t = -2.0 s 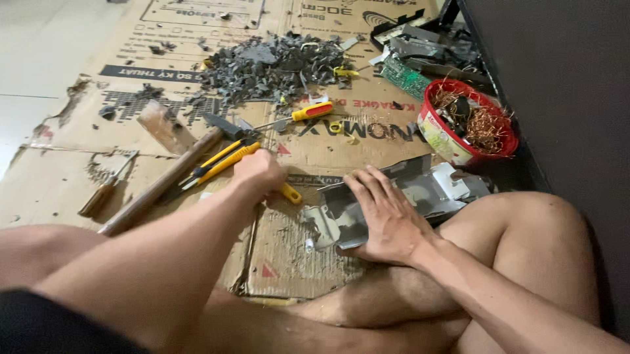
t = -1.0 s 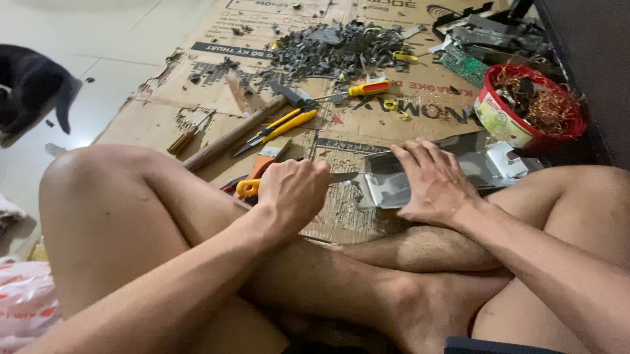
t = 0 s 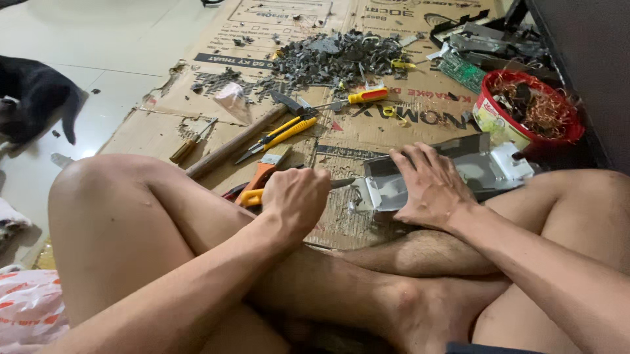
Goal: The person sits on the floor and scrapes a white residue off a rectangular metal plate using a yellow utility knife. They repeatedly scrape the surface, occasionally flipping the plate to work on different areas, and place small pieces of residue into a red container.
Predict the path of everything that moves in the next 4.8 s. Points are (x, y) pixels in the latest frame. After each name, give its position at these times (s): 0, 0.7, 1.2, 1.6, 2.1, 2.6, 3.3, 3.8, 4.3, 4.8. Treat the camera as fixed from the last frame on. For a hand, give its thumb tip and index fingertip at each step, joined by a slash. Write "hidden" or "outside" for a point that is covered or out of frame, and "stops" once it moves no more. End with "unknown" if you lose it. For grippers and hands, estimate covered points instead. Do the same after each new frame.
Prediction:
yellow-handled knife: (258, 197) (262, 195) (257, 184) (255, 187) (257, 185) (260, 199) (274, 168) (260, 177) (266, 170) (272, 169)
bent metal tray with white residue: (443, 177) (435, 170) (422, 180) (424, 178) (425, 180) (422, 181) (420, 177) stops
left hand: (310, 191)/(312, 195) (315, 195)/(319, 197) (311, 196)/(308, 204) (315, 204)/(306, 210) (309, 200)/(307, 208) (318, 202)/(315, 211) (324, 203)/(317, 209) (324, 199)/(322, 208) (320, 202)/(317, 208) (319, 205)/(317, 213)
right hand: (398, 216)/(392, 152) (401, 213)/(378, 161) (368, 233)/(366, 169) (367, 232)/(366, 169) (365, 235)/(366, 170) (363, 235)/(363, 171) (370, 232)/(361, 173) stops

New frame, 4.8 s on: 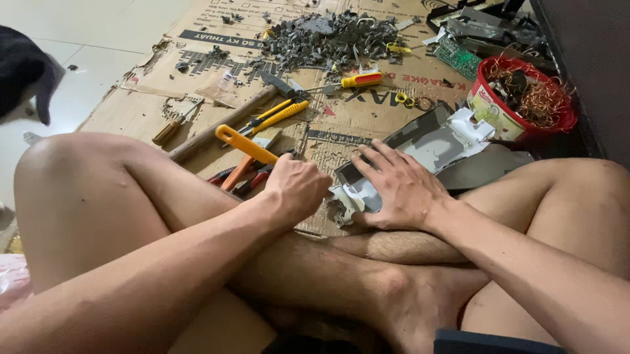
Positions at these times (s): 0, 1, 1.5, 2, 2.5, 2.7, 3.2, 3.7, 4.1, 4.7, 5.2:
yellow-handled knife: (261, 153) (277, 135) (255, 148) (262, 151) (262, 155) (258, 157) (263, 158) (261, 161) (268, 159) (262, 164) (258, 168)
left hand: (309, 192)/(306, 200) (315, 187)/(314, 188) (308, 191)/(305, 194) (312, 194)/(308, 201) (319, 195)/(311, 203) (320, 189)/(318, 192) (319, 183)/(321, 185) (319, 187)/(317, 191) (325, 191)/(322, 198) (326, 199)/(319, 202) (325, 198)/(315, 199)
right hand: (365, 220)/(352, 159) (355, 220)/(354, 159) (359, 220)/(355, 159) (353, 220)/(355, 160) (361, 209)/(361, 160) (373, 212)/(364, 168) (368, 210)/(364, 175) (367, 212)/(366, 176) (357, 211)/(366, 175) (352, 197)/(344, 191) (346, 191)/(347, 193)

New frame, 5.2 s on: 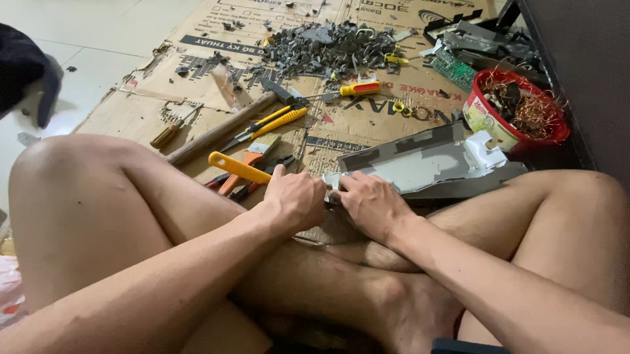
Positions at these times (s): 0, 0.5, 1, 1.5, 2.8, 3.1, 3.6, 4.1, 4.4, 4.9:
yellow-handled knife: (255, 175) (250, 180) (247, 173) (246, 169) (258, 158) (260, 157) (247, 166) (252, 162) (250, 160) (259, 155)
left hand: (322, 205)/(312, 207) (326, 198)/(312, 206) (307, 196)/(308, 202) (305, 193)/(304, 198) (304, 194)/(301, 196) (306, 192)/(302, 197) (302, 188)/(298, 195) (305, 189)/(301, 191) (305, 184)/(300, 189) (309, 190)/(305, 195)
right hand: (343, 199)/(344, 201) (335, 183)/(336, 192) (361, 203)/(360, 178) (351, 202)/(370, 195) (353, 201)/(370, 194) (353, 202)/(370, 193) (354, 201)/(370, 194) (353, 201)/(368, 193) (357, 201)/(368, 192) (351, 201)/(369, 192)

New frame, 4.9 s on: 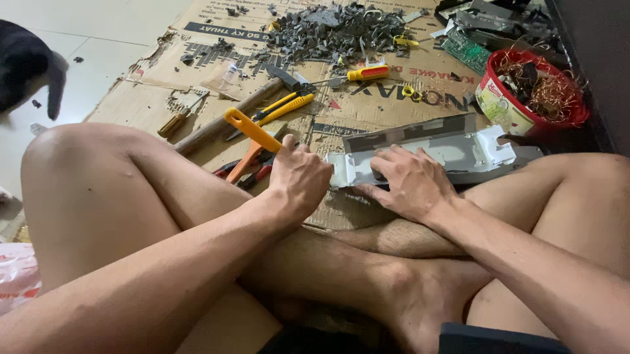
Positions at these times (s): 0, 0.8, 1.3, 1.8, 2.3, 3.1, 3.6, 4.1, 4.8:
yellow-handled knife: (266, 141) (268, 134) (266, 140) (266, 143) (263, 145) (267, 144) (258, 149) (260, 148) (280, 124)
left hand: (315, 176)/(312, 181) (310, 175)/(307, 178) (313, 176)/(310, 181) (312, 181)/(309, 185) (310, 179)/(308, 187) (310, 179)/(307, 185) (312, 188)/(307, 195) (315, 181)/(309, 191) (313, 176)/(309, 179)

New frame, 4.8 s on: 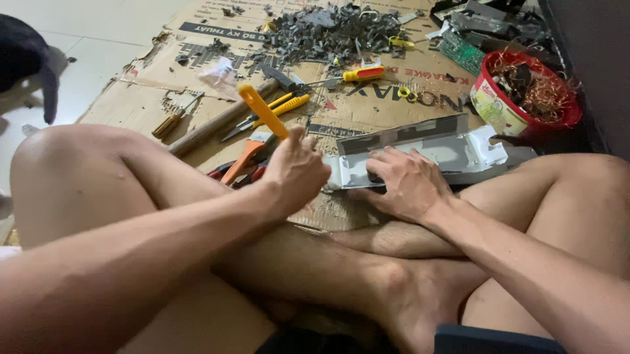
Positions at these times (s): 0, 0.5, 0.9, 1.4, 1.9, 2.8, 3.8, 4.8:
yellow-handled knife: (275, 125) (286, 120) (281, 117) (287, 121) (274, 125) (267, 134) (241, 159) (245, 177)
bent metal tray with white residue: (414, 153) (411, 150) (411, 151) (412, 151) (412, 149) (413, 152) (393, 151) (392, 132)
left hand: (308, 176)/(304, 179) (321, 181)/(319, 184) (311, 175)/(316, 177) (311, 182)/(319, 183) (308, 177)/(311, 184) (307, 180)/(305, 184) (319, 143)/(311, 162) (310, 158)/(313, 167)
right hand: (347, 192)/(372, 180) (360, 190)/(378, 178) (363, 192)/(374, 179) (364, 192)/(377, 181) (358, 193)/(381, 179) (357, 191)/(377, 178) (436, 139)/(476, 125) (442, 144)/(449, 133)

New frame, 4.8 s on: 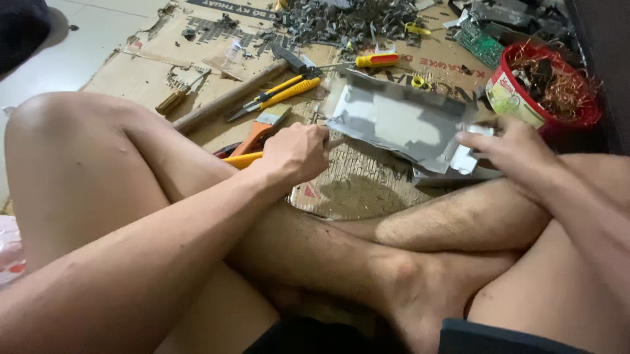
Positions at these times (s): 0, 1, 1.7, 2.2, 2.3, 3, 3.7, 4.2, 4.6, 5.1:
yellow-handled knife: (252, 159) (243, 159) (248, 163) (251, 139) (251, 129) (277, 145) (272, 147) (270, 156) (289, 158) (247, 155)
bent metal tray with white residue: (406, 122) (380, 133) (350, 153) (357, 130) (375, 134) (407, 138) (358, 112) (353, 117) (367, 136) (384, 162)
flat gray metal cover: (448, 174) (448, 174) (448, 174) (448, 174) (448, 174) (448, 174) (502, 159) (517, 144) (509, 137) (509, 137)
left hand: (320, 144)/(322, 153) (325, 135)/(316, 143) (321, 140)/(315, 152) (329, 103)/(325, 113) (334, 102)/(329, 114) (346, 171)/(341, 159) (337, 154)/(332, 155) (333, 153)/(327, 166) (352, 180)/(349, 182) (319, 150)/(312, 151)
right hand: (457, 137)/(465, 126) (392, 130)/(406, 121) (367, 165)/(378, 168) (380, 128)/(383, 131) (395, 111)/(395, 121) (414, 166)/(428, 172) (447, 191)/(432, 148) (502, 178)/(488, 138) (403, 135)/(414, 116) (375, 184)/(378, 160)

